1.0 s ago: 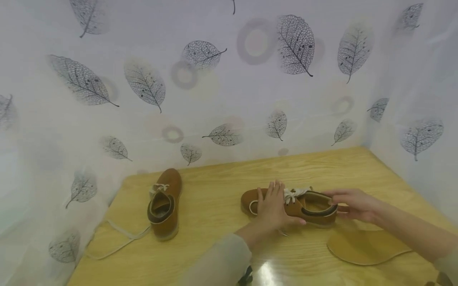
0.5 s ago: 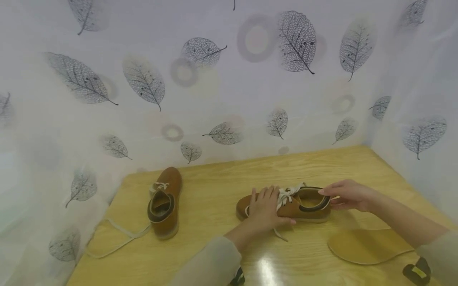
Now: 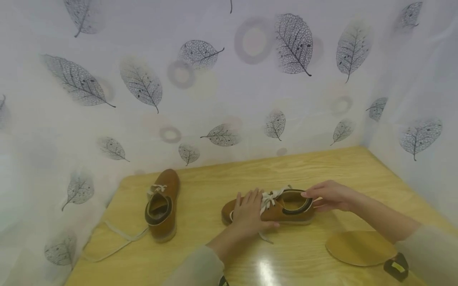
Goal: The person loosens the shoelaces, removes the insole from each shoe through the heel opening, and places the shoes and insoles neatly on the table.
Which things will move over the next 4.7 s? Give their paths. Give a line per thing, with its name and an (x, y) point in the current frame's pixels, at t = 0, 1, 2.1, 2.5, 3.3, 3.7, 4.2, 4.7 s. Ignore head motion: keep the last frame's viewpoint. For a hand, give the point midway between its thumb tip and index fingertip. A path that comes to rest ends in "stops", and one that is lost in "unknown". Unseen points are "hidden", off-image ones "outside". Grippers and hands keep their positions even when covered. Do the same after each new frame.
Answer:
brown leather shoe: (270, 209) (257, 209) (255, 217) stops
white flat shoelace: (268, 200) (255, 202) (245, 211) (242, 208) (242, 208) (240, 206) (240, 205) (236, 203)
left hand: (271, 207) (246, 212) (233, 217) (224, 207) (215, 198) (207, 189) (197, 189) (177, 187)
right hand: (304, 196) (290, 197) (289, 202) stops

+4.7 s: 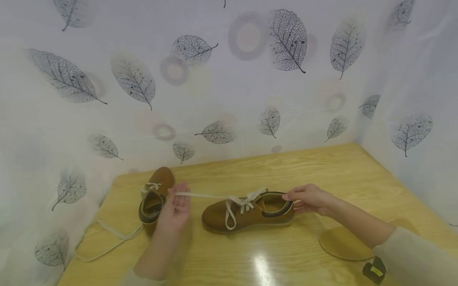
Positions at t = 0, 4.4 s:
white flat shoelace: (230, 201) (215, 213)
left hand: (171, 186) (111, 209)

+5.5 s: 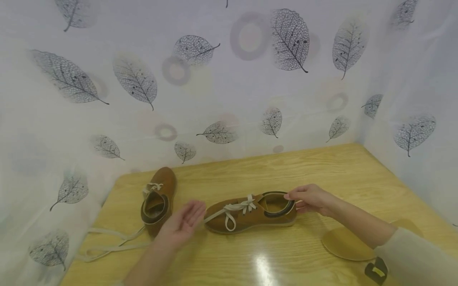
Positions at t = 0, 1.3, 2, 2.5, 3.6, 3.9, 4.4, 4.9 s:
white flat shoelace: (217, 214) (233, 201) (235, 202) (234, 202) (232, 200) (227, 200) (222, 200) (215, 199)
left hand: (193, 202) (237, 200) (227, 203) (224, 204) (211, 191) (197, 189) (176, 189) (156, 186)

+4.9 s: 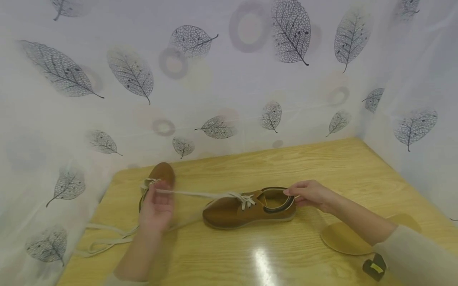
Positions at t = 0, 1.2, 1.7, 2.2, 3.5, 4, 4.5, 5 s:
white flat shoelace: (213, 196) (201, 204) (205, 205) (208, 206) (208, 206) (208, 206) (208, 206) (214, 203)
left hand: (153, 183) (74, 211) unknown

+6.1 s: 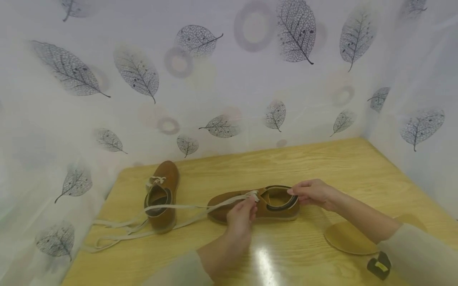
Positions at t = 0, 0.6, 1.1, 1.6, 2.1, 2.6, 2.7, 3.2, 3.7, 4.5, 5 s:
white flat shoelace: (219, 204) (219, 206) (217, 207) (218, 208) (219, 204) (219, 199) (218, 198) (225, 191) (218, 192) (209, 194) (198, 198)
left hand: (255, 198) (262, 198) (258, 202) (254, 196) (241, 192) (230, 187) (226, 185) (213, 182) (193, 180) (152, 186) (110, 195)

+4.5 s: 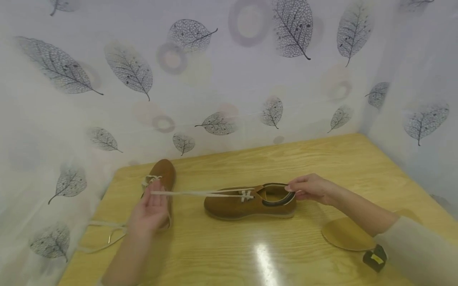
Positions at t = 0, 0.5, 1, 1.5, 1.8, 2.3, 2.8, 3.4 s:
white flat shoelace: (200, 194) (187, 199) (188, 204) (189, 209) stops
left hand: (147, 185) (104, 195) unknown

